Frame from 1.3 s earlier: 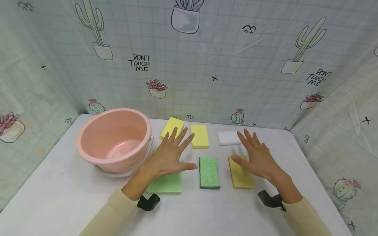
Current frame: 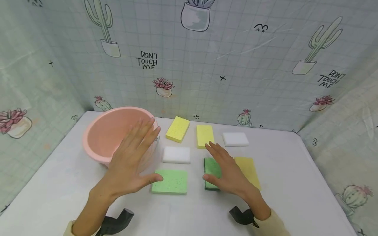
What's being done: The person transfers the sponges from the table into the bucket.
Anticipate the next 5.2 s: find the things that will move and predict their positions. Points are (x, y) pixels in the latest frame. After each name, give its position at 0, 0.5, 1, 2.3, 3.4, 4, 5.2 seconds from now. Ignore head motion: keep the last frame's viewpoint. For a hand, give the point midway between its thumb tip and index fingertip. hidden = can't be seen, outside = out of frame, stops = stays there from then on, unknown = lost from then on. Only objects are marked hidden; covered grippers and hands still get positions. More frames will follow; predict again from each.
light green sponge: (170, 182) (170, 182) (170, 182) (171, 182) (183, 144) (155, 132) (118, 141)
left hand: (159, 154) (116, 137) (91, 126) (95, 132) stops
right hand: (204, 161) (190, 169) (180, 174) (180, 183) (195, 148) (169, 135) (127, 142)

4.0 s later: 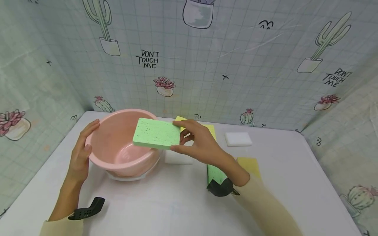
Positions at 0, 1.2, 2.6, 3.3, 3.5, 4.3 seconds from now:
light green sponge: (157, 134) (119, 143) (134, 156) stops
right hand: (171, 136) (128, 144) (142, 133) (169, 140) (179, 144) (189, 154)

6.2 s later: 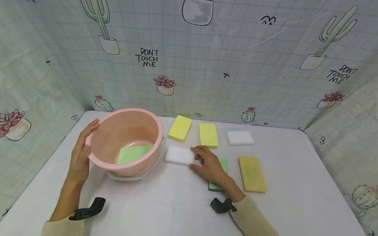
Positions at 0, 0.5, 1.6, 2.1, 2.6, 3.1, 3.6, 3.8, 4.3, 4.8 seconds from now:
white sponge: (180, 155) (184, 152) (181, 133) (172, 128) (144, 129) (125, 135) (119, 143) (118, 144) (124, 152) (131, 158)
right hand: (189, 158) (193, 155) (194, 136) (185, 132) (160, 131) (140, 134) (133, 144) (132, 145) (132, 140) (152, 121)

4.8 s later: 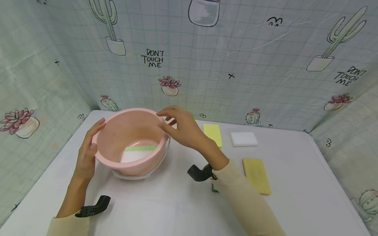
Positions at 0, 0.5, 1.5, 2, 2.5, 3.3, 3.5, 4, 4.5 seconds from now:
yellow sponge: (186, 129) (186, 129) (183, 128) (183, 129) (182, 135) (180, 140) (178, 140) (178, 142) (181, 138)
right hand: (157, 121) (177, 120) (186, 124) (188, 123) (190, 128) (186, 138) (185, 140) (184, 142) (188, 139)

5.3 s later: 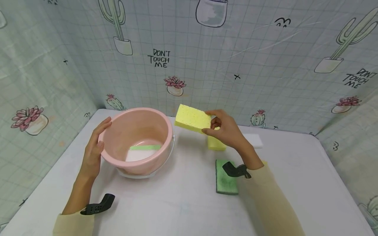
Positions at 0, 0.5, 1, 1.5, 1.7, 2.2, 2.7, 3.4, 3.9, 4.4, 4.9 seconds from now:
yellow sponge: (193, 119) (176, 116) (146, 126) (136, 136) (136, 139) (133, 144) (141, 153) stops
right hand: (203, 123) (187, 119) (159, 126) (146, 134) (145, 137) (138, 139) (141, 134) (173, 130) (203, 144) (224, 161) (234, 169)

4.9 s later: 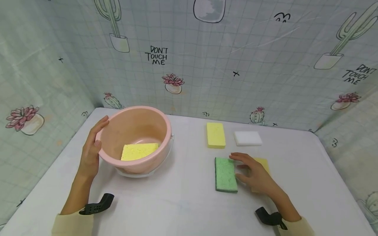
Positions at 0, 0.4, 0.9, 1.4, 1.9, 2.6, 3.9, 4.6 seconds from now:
green sponge with dark scouring pad: (226, 174) (224, 175) (221, 176) (215, 175) (215, 175) (214, 173) (173, 135) (139, 137)
right hand: (233, 167) (231, 168) (230, 170) (227, 174) (223, 178) (223, 178) (186, 139) (151, 137)

